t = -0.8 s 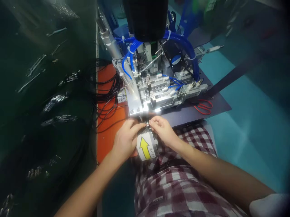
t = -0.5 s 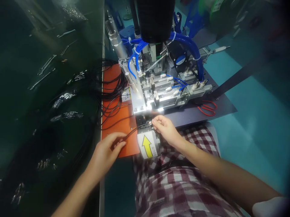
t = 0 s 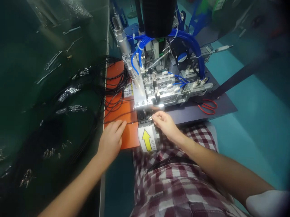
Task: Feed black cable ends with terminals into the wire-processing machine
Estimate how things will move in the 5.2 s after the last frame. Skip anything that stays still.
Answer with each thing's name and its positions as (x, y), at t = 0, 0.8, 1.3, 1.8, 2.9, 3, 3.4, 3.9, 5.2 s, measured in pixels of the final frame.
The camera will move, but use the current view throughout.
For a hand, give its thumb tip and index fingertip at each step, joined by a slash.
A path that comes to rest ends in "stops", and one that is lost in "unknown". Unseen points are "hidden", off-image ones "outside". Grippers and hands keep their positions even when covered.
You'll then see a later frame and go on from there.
black cable with terminal: (129, 123) (124, 110) (113, 118) stops
black cable with terminal: hidden hidden hidden (91, 160) (103, 146) (103, 143) (105, 138) (106, 133) (107, 133)
left hand: (119, 131)/(128, 124) (118, 120)/(126, 115) (110, 141)/(115, 135) (93, 163)/(104, 154) (141, 141)/(146, 143) (137, 137)/(142, 138) (149, 129)/(150, 124) (148, 124)/(150, 123) (148, 125)/(148, 127)
right hand: (151, 116)/(156, 121) (178, 137)/(182, 143) unknown

